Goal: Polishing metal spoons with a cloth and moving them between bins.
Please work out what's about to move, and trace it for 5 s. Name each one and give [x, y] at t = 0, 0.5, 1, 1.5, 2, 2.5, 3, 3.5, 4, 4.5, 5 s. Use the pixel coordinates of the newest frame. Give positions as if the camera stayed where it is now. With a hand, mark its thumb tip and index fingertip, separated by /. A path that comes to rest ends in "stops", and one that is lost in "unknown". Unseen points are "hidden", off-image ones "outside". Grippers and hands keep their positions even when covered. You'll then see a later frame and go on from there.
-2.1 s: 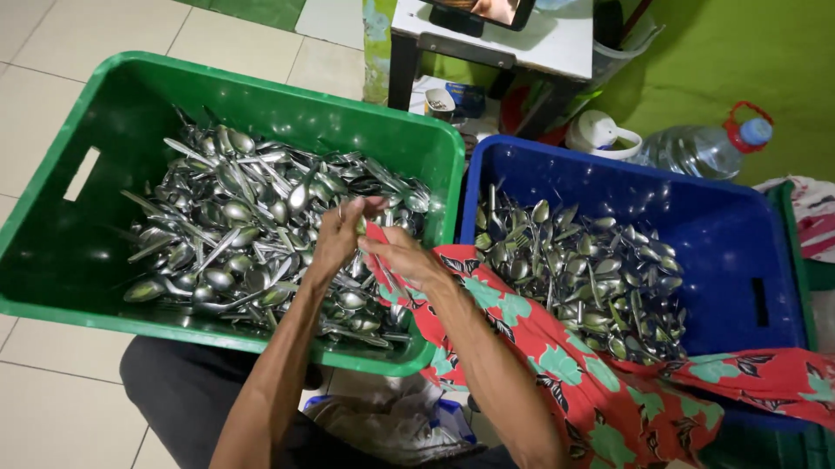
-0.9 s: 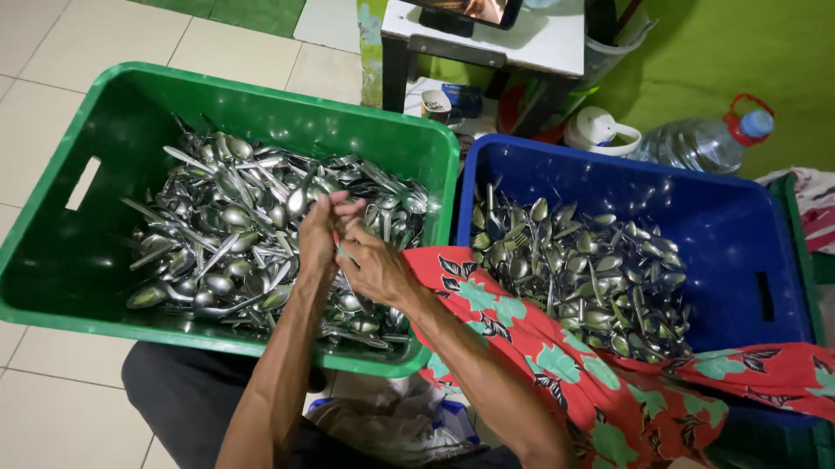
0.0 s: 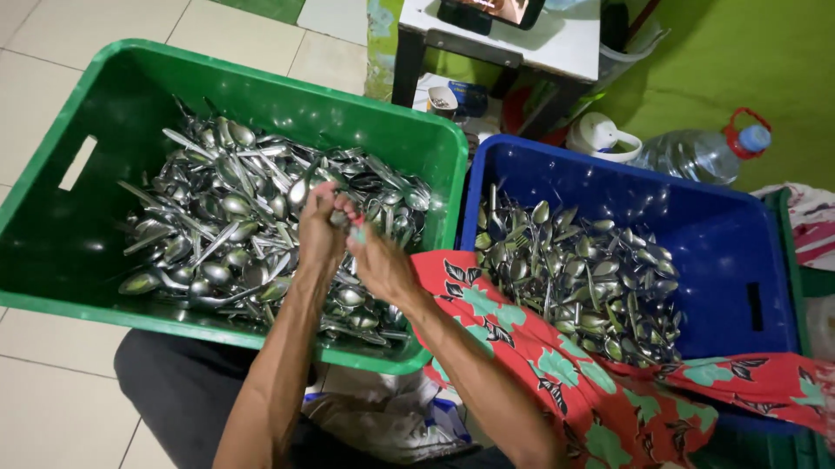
metal spoon: [346, 227] [334, 241] [326, 239] [364, 232] [368, 243] [377, 241] [379, 234] [393, 232] [366, 255] [365, 241] [364, 226]
left hand: [324, 189]/[329, 179] [298, 186]/[286, 174] [307, 199]/[325, 193] [344, 192]/[391, 212] [363, 198]/[384, 185] [378, 216]/[397, 210] [389, 251]/[388, 245] [364, 267]/[367, 259] [359, 289]/[370, 283] [334, 266]/[355, 258] [348, 189]/[369, 173]
right hand: [351, 240]/[358, 235] [353, 255]/[355, 275] [341, 267]/[327, 251] [365, 235]/[362, 221] [411, 209]/[411, 191] [390, 230]/[384, 233] [391, 223]/[382, 213] [403, 203]/[395, 194] [370, 229]/[356, 223] [376, 233]/[369, 233] [372, 227]/[367, 196]

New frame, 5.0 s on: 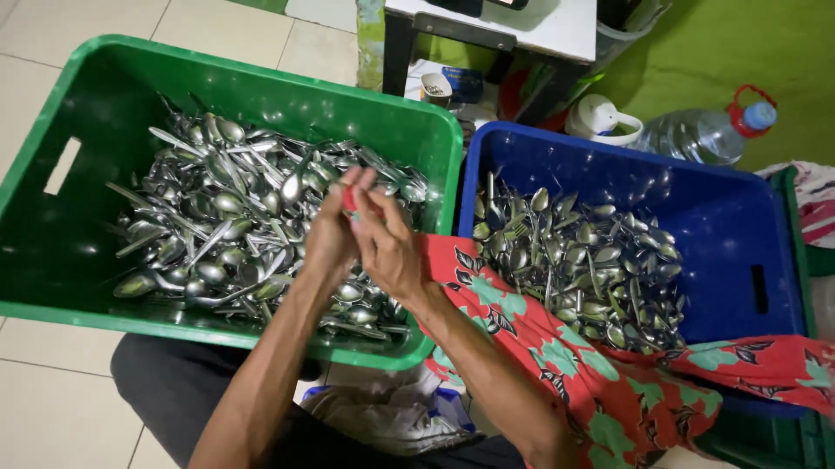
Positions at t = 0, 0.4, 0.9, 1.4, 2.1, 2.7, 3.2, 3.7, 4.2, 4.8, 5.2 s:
metal spoon: [352, 221] [322, 204] [353, 219] [357, 215] hidden hidden hidden hidden hidden hidden hidden
metal spoon: [298, 176] [298, 176] [298, 176] [298, 176] [298, 176] [298, 176] [295, 165] [385, 234] [363, 226] [350, 236] [344, 233]
left hand: [333, 185]/[355, 166] [261, 159]/[289, 151] [335, 181]/[365, 178] [333, 182]/[360, 191] [373, 155]/[381, 137] [272, 180]/[272, 180] [287, 181]/[279, 169] [347, 240]/[350, 239] [336, 239]/[344, 259] [333, 240]/[340, 261] [327, 240]/[340, 244]
right hand: [360, 222]/[353, 190] [347, 244]/[354, 232] [373, 215]/[366, 195] [354, 227]/[352, 225] [357, 261]/[355, 242] [358, 276]/[364, 262] [357, 269]/[362, 254] [388, 205]/[391, 211] [395, 195]/[405, 194] [372, 215]/[374, 211] [367, 220]/[370, 214]

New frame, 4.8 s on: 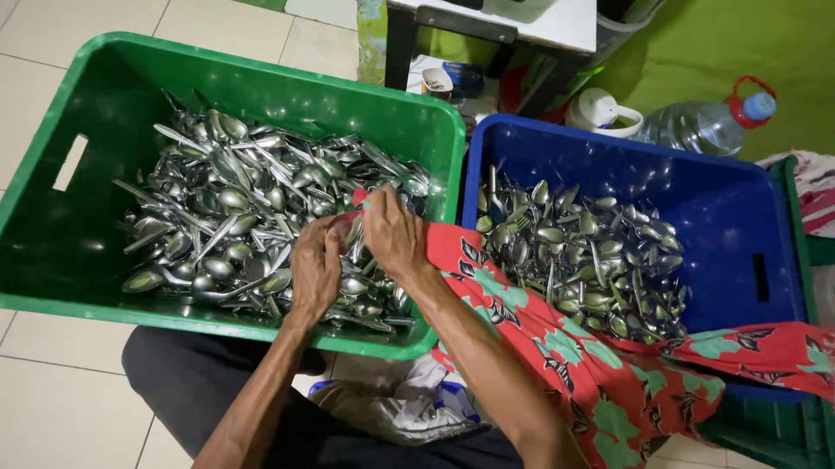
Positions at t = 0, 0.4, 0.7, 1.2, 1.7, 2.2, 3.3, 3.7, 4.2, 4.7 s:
metal spoon: [350, 219] [345, 216] [355, 218] [357, 219] [331, 206] [357, 206] [364, 220] [362, 225] [358, 238] [380, 231]
left hand: [332, 231]/[339, 252] [327, 231]/[339, 236] [327, 230]/[338, 245] [325, 224]/[331, 228] [331, 204]/[350, 207] [354, 226]/[364, 222] [347, 216]/[357, 241] [344, 219]/[354, 234] [357, 228]/[363, 245] [372, 249]/[367, 246]
right hand: [372, 207]/[373, 204] [367, 213]/[369, 207] [382, 200]/[386, 193] [389, 193]/[396, 188] [360, 222]/[371, 225] [359, 218]/[358, 206] [385, 198]/[382, 185] [374, 206]/[372, 193] [366, 218]/[362, 210] [390, 195]/[388, 190]

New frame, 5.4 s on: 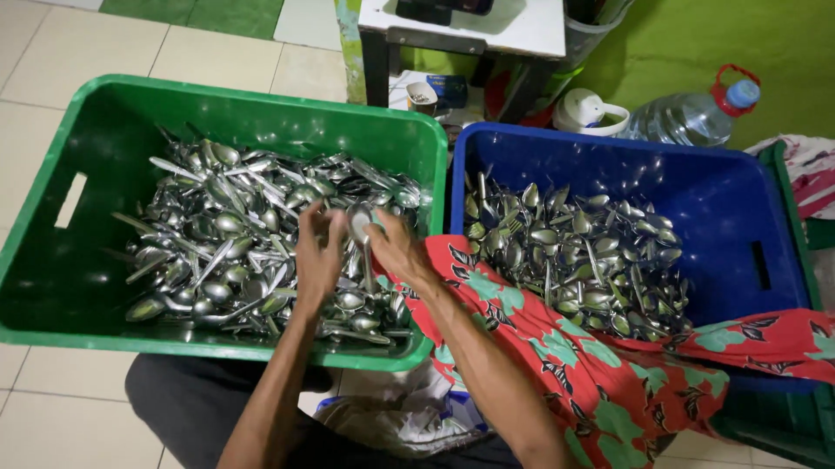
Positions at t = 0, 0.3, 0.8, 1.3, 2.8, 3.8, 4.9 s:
metal spoon: [364, 241] [360, 227] [314, 223] [348, 229] [332, 223] [319, 216] [360, 267]
left hand: [349, 218]/[335, 209] [353, 198]/[375, 209] [300, 197]/[311, 186] [328, 197]/[366, 200] [303, 210]/[306, 216] [316, 207]/[312, 210] [327, 220]/[351, 206]
right hand: [369, 229]/[367, 217] [362, 241]/[360, 245] [373, 221]/[370, 232] [347, 250]/[348, 241] [359, 231]/[371, 235] [355, 241]/[360, 233] [354, 235]/[357, 217]

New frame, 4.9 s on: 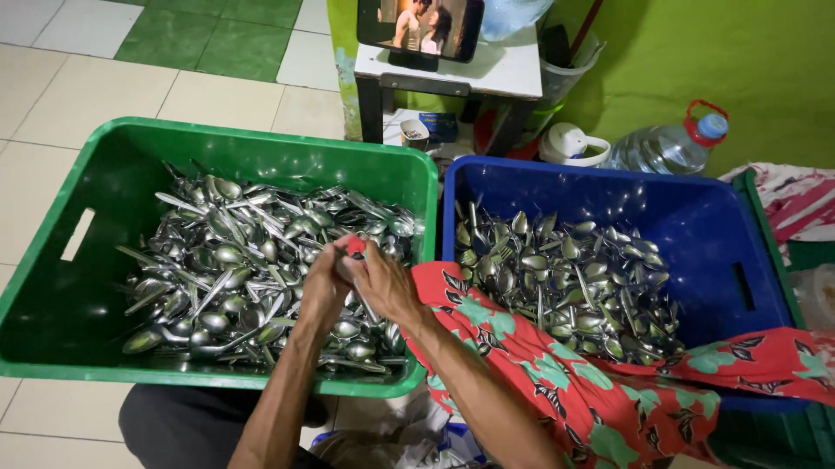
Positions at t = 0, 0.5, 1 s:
metal spoon: [360, 289] [332, 277] [267, 268]
left hand: [329, 244]/[352, 231] [311, 259]/[324, 247] [248, 253]/[246, 246]
right hand: [355, 259]/[358, 241] [345, 294]/[339, 282] [349, 295]/[348, 293]

